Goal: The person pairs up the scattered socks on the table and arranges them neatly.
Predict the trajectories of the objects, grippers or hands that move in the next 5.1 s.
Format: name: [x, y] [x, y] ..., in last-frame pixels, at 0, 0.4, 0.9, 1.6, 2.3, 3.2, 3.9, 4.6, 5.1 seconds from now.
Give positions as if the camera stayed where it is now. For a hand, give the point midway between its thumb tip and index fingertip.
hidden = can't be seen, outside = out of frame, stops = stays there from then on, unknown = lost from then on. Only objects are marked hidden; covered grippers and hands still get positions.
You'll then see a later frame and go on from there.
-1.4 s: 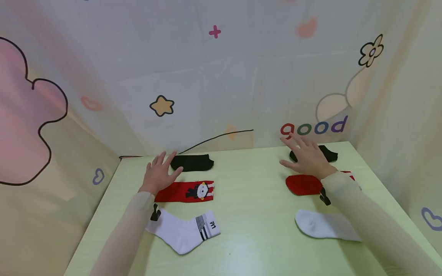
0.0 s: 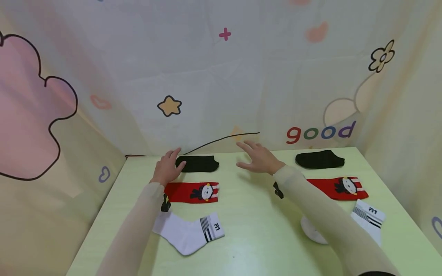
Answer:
right hand: [239, 153] [229, 153] [219, 154] [213, 156] [212, 158] [213, 162] [212, 161] [213, 156] [214, 154]

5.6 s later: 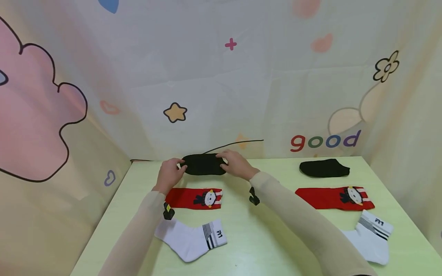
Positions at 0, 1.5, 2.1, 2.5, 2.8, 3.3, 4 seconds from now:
black ankle sock: [204, 164] [217, 166] [222, 169] [225, 171] [228, 174] [236, 180] [250, 192]
left hand: [191, 162] [202, 166] [206, 168] [208, 170] [211, 173] [218, 179] [229, 189]
right hand: [221, 160] [236, 162] [240, 166] [243, 168] [247, 170] [254, 175] [267, 187]

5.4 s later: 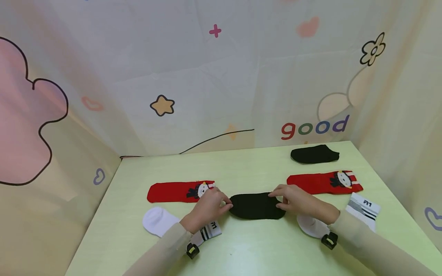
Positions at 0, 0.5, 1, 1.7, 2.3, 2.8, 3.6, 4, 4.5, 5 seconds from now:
black ankle sock: [257, 206] [257, 208] [257, 208] [256, 208] [256, 207] [257, 209] [266, 211] stops
left hand: [234, 202] [234, 204] [235, 205] [235, 204] [235, 204] [237, 203] [248, 191] [254, 182] [261, 173] [268, 167]
right hand: [271, 198] [272, 199] [272, 200] [273, 200] [273, 201] [273, 200] [281, 185] [283, 176] [285, 168] [291, 158]

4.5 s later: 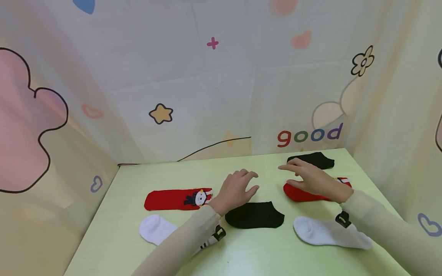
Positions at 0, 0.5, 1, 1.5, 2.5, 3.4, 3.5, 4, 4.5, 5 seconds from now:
left hand: [258, 179] [265, 173] [270, 166] [273, 162] [283, 157] [290, 159] [290, 159] [293, 162] [294, 164] [294, 168]
right hand: [282, 174] [287, 165] [292, 159] [296, 157] [301, 153] [306, 153] [307, 154] [308, 156] stops

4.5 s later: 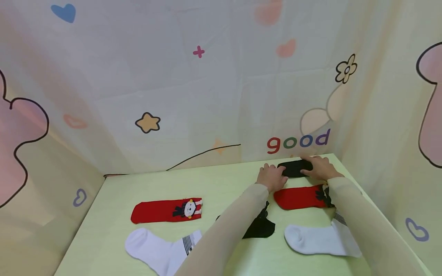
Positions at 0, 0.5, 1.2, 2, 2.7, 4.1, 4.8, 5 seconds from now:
black ankle sock: [296, 169] [297, 169] [297, 169] [298, 167] [298, 166] [290, 167] [284, 173] [281, 175]
left hand: [284, 170] [284, 173] [283, 174] [284, 172] [284, 169] [275, 168] [268, 170] [265, 171]
right hand: [299, 163] [300, 164] [301, 165] [302, 159] [306, 156] [303, 158] [296, 163] [295, 166]

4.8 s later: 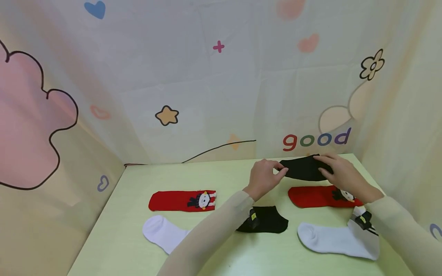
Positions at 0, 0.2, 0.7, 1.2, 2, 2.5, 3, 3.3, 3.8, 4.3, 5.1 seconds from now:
black ankle sock: [305, 169] [302, 170] [294, 174] [289, 178] [275, 185] [268, 189] [262, 195] [261, 200] [258, 208] [257, 213] [258, 216]
left hand: [283, 167] [281, 169] [270, 172] [265, 175] [254, 180] [246, 186] [241, 192] [240, 195] [238, 202] [237, 207] [237, 211]
right hand: [313, 162] [312, 164] [305, 169] [300, 174] [289, 180] [283, 184] [279, 190] [276, 194] [274, 201] [274, 205] [272, 210]

